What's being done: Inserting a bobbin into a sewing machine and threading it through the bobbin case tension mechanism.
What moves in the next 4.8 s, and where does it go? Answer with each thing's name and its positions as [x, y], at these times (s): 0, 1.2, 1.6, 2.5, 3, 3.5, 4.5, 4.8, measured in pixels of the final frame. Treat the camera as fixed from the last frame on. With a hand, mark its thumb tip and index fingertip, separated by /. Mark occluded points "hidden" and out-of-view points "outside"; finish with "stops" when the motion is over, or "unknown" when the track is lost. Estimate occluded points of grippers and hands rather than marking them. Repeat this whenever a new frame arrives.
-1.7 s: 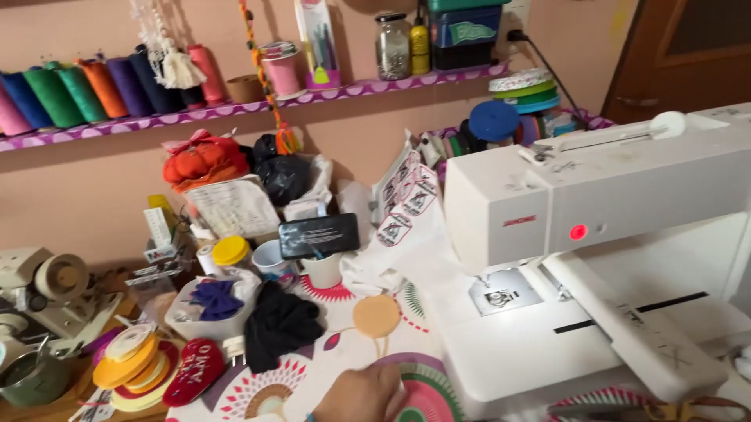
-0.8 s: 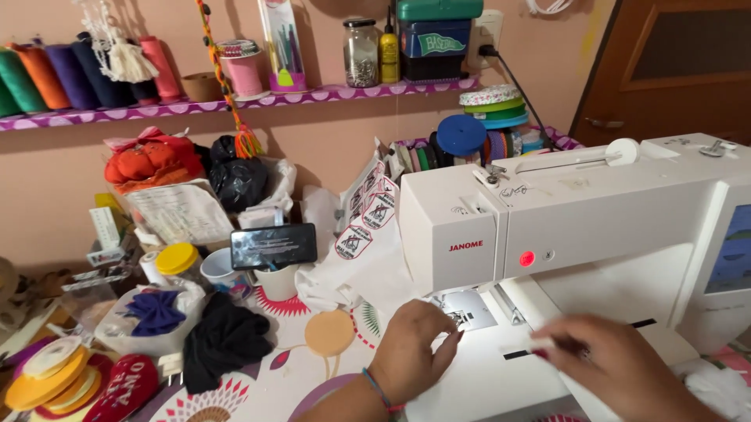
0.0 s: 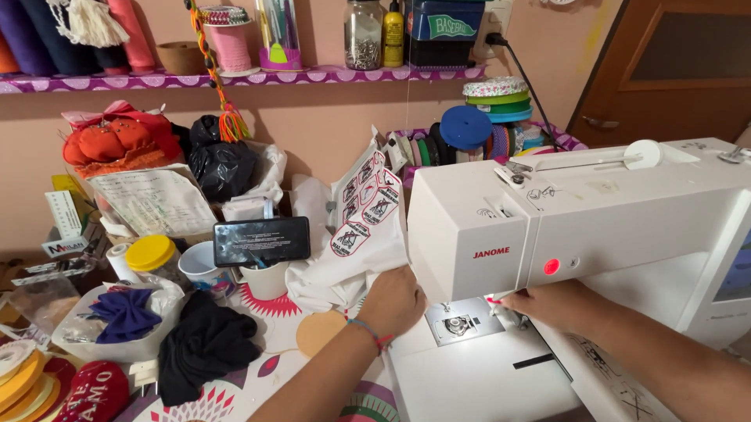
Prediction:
left hand: [416, 293]/[414, 286] [414, 306]/[423, 305] [412, 303]/[417, 307] [414, 302]/[419, 304] [416, 302]/[420, 305] [415, 303]/[420, 305] [419, 305]/[422, 307] [488, 356]/[481, 351]
right hand: [499, 298]/[511, 297] [499, 307]/[504, 301] [500, 300]/[504, 289] [500, 302]/[530, 313] [484, 305]/[509, 300] [514, 309]/[513, 312] [501, 309]/[525, 308] [535, 320]/[530, 295]

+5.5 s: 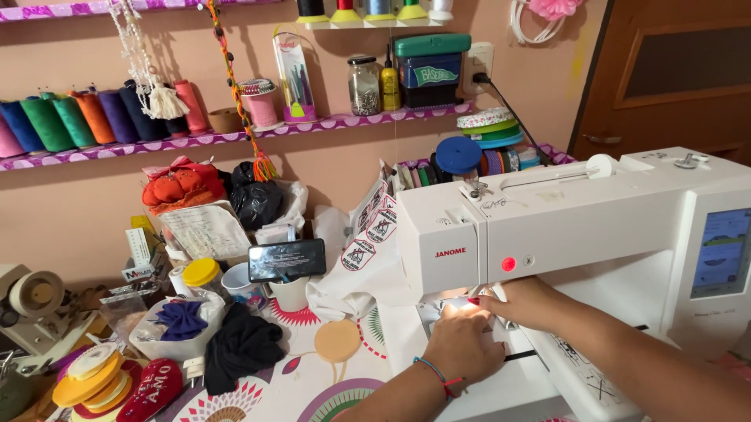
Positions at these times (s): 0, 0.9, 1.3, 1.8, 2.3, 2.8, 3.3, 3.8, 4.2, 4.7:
left hand: [498, 347]/[483, 341] [472, 330]/[474, 322] [471, 338]/[474, 335] [486, 341]/[482, 332] [486, 342]/[480, 333] [492, 343]/[482, 332] [491, 341]/[485, 329] [491, 339]/[488, 324] [490, 339]/[487, 324] [488, 340]/[482, 333]
right hand: [482, 295]/[473, 303] [487, 291]/[482, 300] [488, 296]/[477, 298] [488, 294]/[478, 301] [491, 289]/[477, 302] [483, 295]/[483, 301] [485, 295]/[478, 297] [487, 291]/[504, 307] [485, 293]/[513, 297] [480, 297]/[488, 296]

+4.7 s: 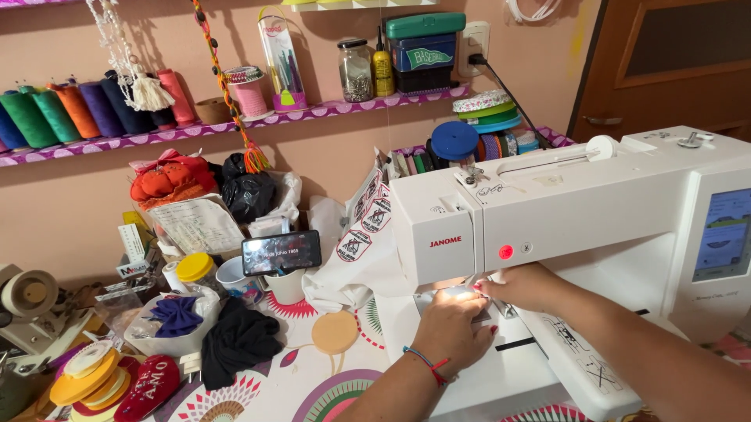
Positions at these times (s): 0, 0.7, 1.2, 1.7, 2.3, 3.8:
small white cloth scrap: hidden hidden [481, 360] [345, 370] [348, 376] [317, 349]
left hand: [487, 328]/[481, 321] [487, 329]/[482, 318] [466, 376]/[465, 369] [342, 379]/[344, 379] [332, 384]/[337, 388] [304, 340]/[304, 345]
right hand: [478, 285]/[486, 284] [486, 283]/[480, 291] [478, 299]/[501, 301] [497, 303]/[491, 301] [501, 305]/[491, 305] [347, 407]/[335, 392]

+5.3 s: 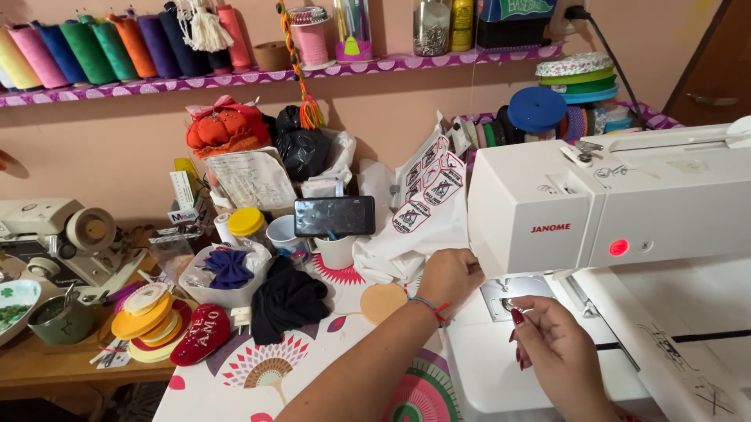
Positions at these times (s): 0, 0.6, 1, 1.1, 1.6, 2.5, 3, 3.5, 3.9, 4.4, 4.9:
thin metal tweezers: [521, 311] [490, 282] [486, 277] [486, 277] hidden hidden hidden [488, 290] [493, 286] stops
left hand: [478, 274]/[471, 281] [483, 274]/[461, 279] [473, 276]/[456, 279] [472, 277]/[455, 278] [482, 276]/[473, 280] [482, 268]/[476, 280] [481, 269]/[478, 269] [487, 270]/[478, 275] [487, 268]/[475, 275] [485, 270]/[476, 279] [484, 269]/[488, 270]
right hand: [522, 325]/[513, 308] [497, 314]/[487, 290] [483, 302]/[486, 292] [483, 303]/[488, 297] [472, 305]/[490, 313] [477, 310]/[497, 314] [489, 307]/[493, 314] [485, 288]/[490, 298] [490, 285]/[497, 290] stops

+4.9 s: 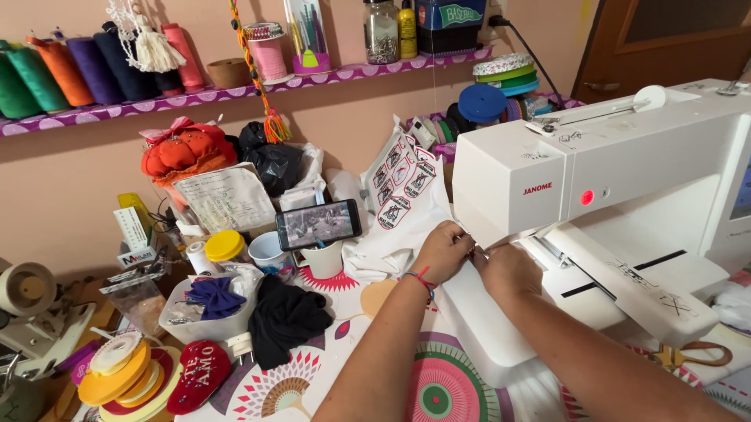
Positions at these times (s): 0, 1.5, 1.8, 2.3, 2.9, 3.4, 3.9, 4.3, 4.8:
left hand: [471, 241]/[473, 242] [474, 243]/[474, 244] [470, 251]/[472, 253] [477, 241]/[464, 247] [467, 244]/[468, 245] [472, 245]/[470, 247] [470, 242]/[464, 245] [465, 245]/[463, 251] [461, 236]/[450, 239]
right hand: [478, 250]/[485, 254] [480, 254]/[486, 256] [478, 254]/[484, 255] [477, 253]/[483, 255] [477, 251]/[483, 255] [476, 253]/[485, 256] [476, 252]/[483, 258] [477, 253]/[482, 254] [489, 265]/[477, 255]

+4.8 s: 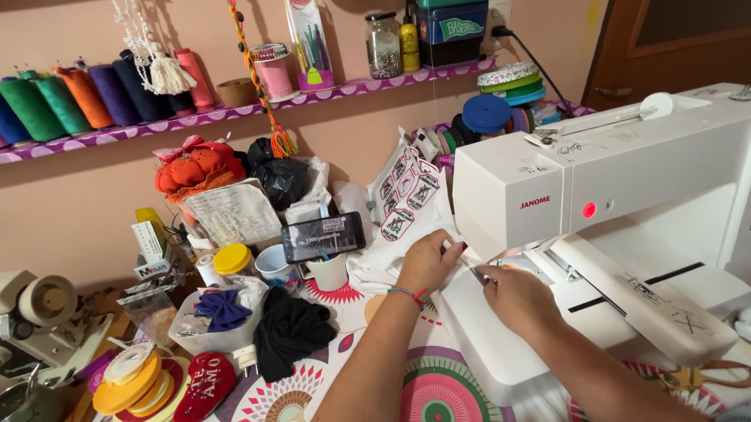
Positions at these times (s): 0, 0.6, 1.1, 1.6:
left hand: [466, 249]/[454, 251] [453, 240]/[448, 254] stops

